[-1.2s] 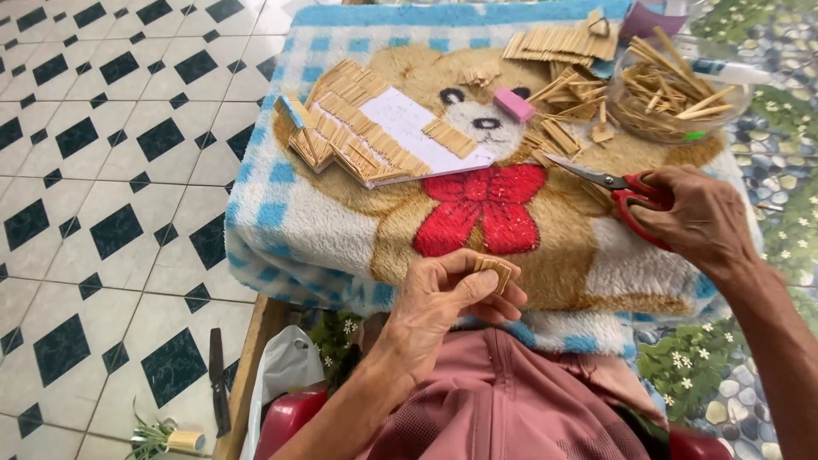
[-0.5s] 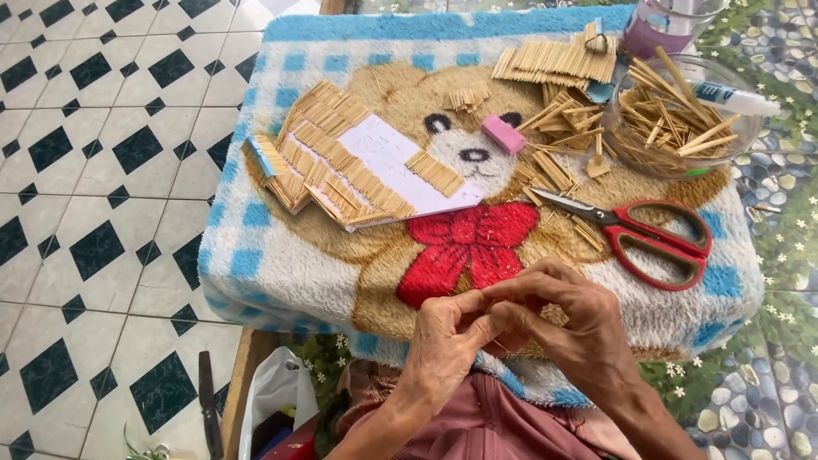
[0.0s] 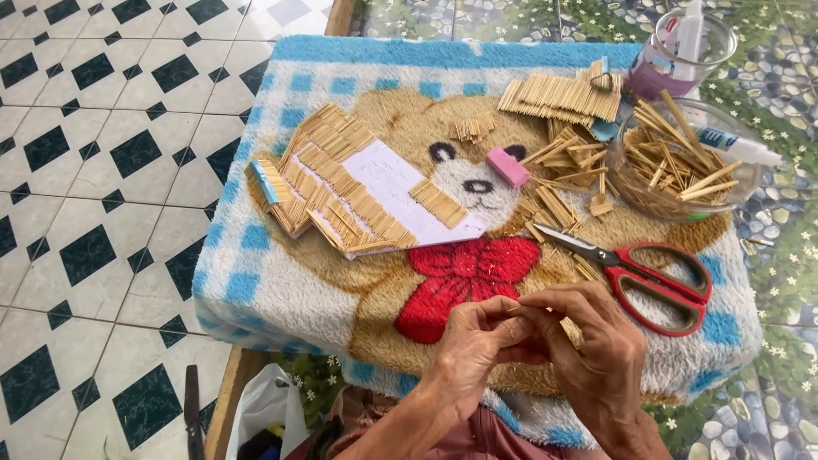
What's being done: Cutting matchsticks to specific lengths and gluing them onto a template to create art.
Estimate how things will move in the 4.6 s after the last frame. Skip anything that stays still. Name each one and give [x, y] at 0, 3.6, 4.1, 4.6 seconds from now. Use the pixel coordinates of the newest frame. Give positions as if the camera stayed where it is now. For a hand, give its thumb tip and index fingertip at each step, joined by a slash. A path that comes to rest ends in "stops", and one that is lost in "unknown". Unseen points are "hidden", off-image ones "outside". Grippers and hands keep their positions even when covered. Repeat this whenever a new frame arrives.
small square matchstick panel: [521, 314] [464, 127] stops
right hand: [530, 316]/[531, 303] [729, 259]/[742, 253] [726, 263]/[737, 251] [648, 291]/[659, 255]

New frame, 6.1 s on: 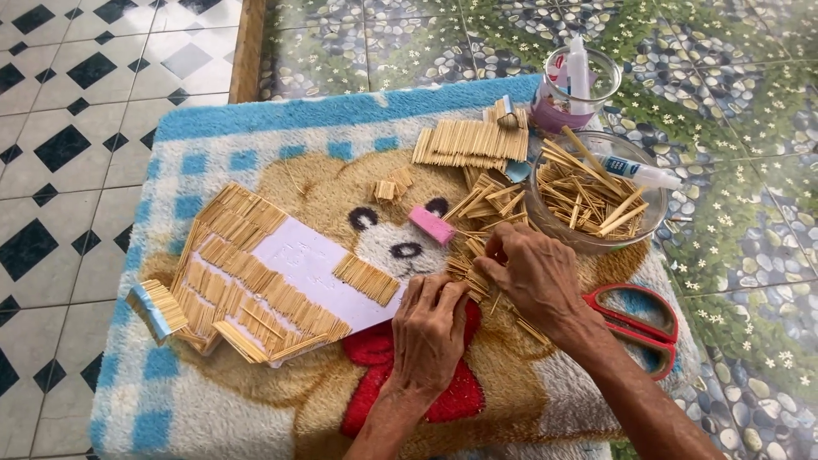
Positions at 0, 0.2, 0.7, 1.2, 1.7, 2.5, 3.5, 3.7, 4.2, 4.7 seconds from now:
red-handled scissors: [603, 319] [603, 319] [603, 319] [603, 319] [603, 319] [603, 319] [603, 319] [603, 319] [600, 325] [534, 322]
narrow matchstick strip: hidden hidden [439, 265] [453, 270] [458, 286] [467, 285] [473, 295] stops
left hand: [468, 295]/[463, 284] [453, 290]/[454, 281] [423, 284]/[430, 262] [453, 297]/[444, 269] [458, 298]/[452, 294] [444, 287]/[463, 297] [473, 307]/[469, 297] [473, 308]/[471, 296] stops
right hand: [482, 259]/[501, 265] [486, 259]/[496, 263] [449, 258]/[459, 264] [463, 270]/[465, 268] [471, 295]/[467, 283] [485, 273]/[483, 274] [561, 306]/[556, 285] [612, 344]/[607, 302] [630, 377]/[623, 334] [533, 396]/[559, 314]

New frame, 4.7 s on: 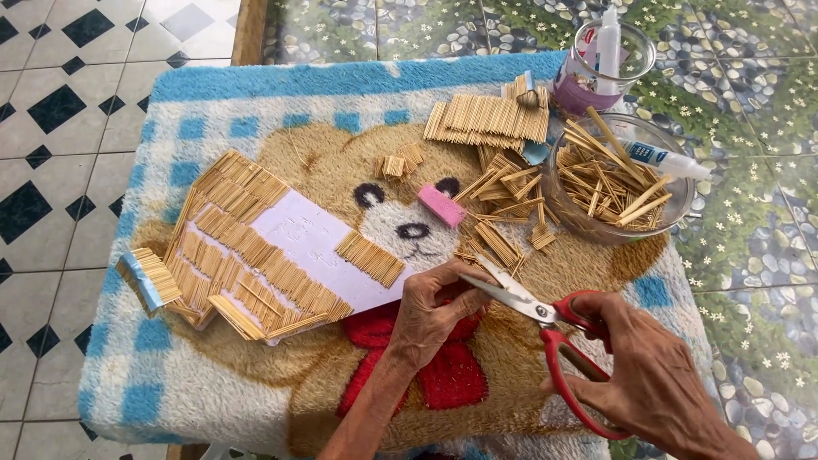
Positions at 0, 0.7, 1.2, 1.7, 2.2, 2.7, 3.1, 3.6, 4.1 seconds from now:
red-handled scissors: [555, 318] [541, 312] [542, 324] [548, 326] [539, 320] [577, 299] [577, 285] [584, 279] [584, 279]
narrow matchstick strip: [489, 282] [485, 283] [489, 289] [486, 286] [491, 295] [496, 293] [496, 282] [508, 295] [501, 288]
left hand: [489, 300]/[490, 284] [490, 304]/[490, 290] [492, 312]/[492, 298] [490, 308]/[492, 294] [493, 320]/[495, 300] [488, 306]/[492, 293] [491, 298]/[497, 277] [497, 308]/[502, 256] [485, 283]/[496, 252]
right hand: [545, 393]/[576, 309] [534, 395]/[558, 308] [545, 360]/[555, 336] [553, 362]/[554, 332] [539, 374]/[556, 329] [575, 335]/[577, 308] [592, 313]/[599, 278] [517, 299]/[515, 291] [518, 286]/[518, 297]

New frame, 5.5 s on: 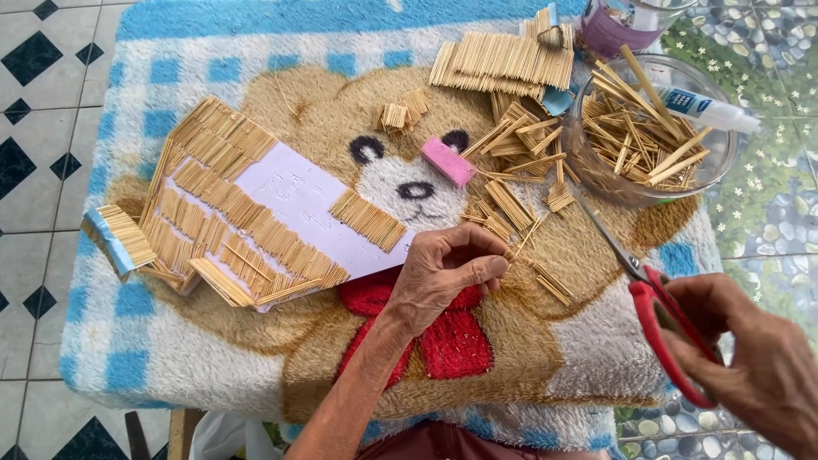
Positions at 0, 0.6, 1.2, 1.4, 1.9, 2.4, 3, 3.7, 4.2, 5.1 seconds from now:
red-handled scissors: [645, 279] [564, 289] [560, 288] [556, 286] [559, 287] [603, 254] [656, 290] stops
narrow matchstick strip: [510, 254] [504, 254] [507, 255] [504, 256] [512, 261] [515, 251] [515, 186] [412, 113] stops
short rectangular matchstick panel: hidden hidden hidden hidden hidden hidden hidden [495, 237] [495, 237] [512, 249]
left hand: [501, 272]/[503, 256] [502, 270]/[502, 253] [505, 276]/[506, 257] [506, 278]/[506, 260] [504, 274]/[507, 258] [504, 273]/[508, 248] [510, 280]/[506, 208] [465, 235]/[477, 218] [457, 225]/[472, 214] [519, 268]/[507, 222]
right hand: [658, 353]/[663, 307] [542, 380]/[580, 279] [540, 369]/[573, 292] [537, 380]/[572, 291] [565, 331]/[573, 298] [619, 297]/[633, 251] [528, 197]/[529, 197] [517, 164]/[521, 165] [525, 234]/[513, 217] [532, 258]/[540, 244]

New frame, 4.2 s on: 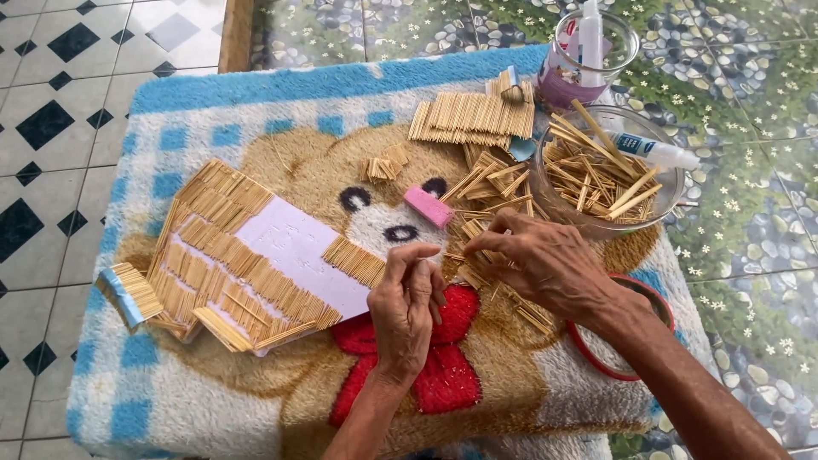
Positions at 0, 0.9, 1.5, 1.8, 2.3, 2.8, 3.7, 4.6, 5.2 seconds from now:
short rectangular matchstick panel: [470, 273] [479, 280] [485, 285] [490, 283] [492, 280] [489, 285] [494, 286] [489, 288] [478, 281]
left hand: [423, 261]/[436, 251] [480, 296]/[468, 256] [478, 294]/[477, 290] [480, 294]/[478, 288] [486, 293]/[482, 265] [490, 294]/[486, 281] [478, 288]/[476, 281] [493, 299]/[488, 293] [487, 292]/[476, 296]
right hand: [489, 266]/[478, 251] [492, 287]/[499, 274] [500, 289]/[507, 276] [504, 289]/[514, 275] [507, 291]/[518, 277] [497, 295]/[501, 279] [508, 288]/[517, 286] [517, 288]/[519, 278] [497, 278]/[496, 266]

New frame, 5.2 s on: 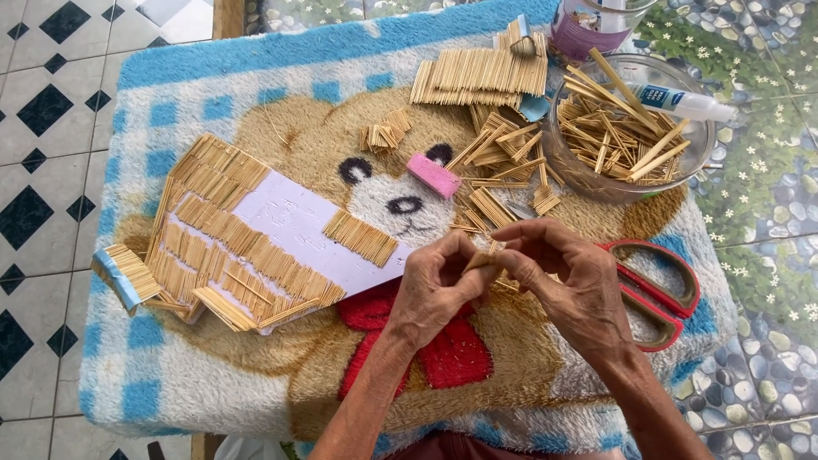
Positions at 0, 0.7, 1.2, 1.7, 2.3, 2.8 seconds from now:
red-handled scissors: [608, 266] [608, 266] [608, 266] [608, 266] [608, 266] [563, 252]
short rectangular matchstick panel: [484, 257] [478, 247] [483, 252] [480, 255] [476, 259] [464, 256]
left hand: [494, 269]/[482, 273] [477, 253]/[475, 248] [477, 269]/[476, 251] [477, 271]/[474, 255] [485, 281]/[481, 254] [476, 275]/[472, 255]
right hand: [505, 253]/[503, 240] [500, 270]/[506, 255] [498, 280]/[506, 261] [495, 283]/[502, 265] [493, 286]/[501, 269] [606, 292]/[614, 253]

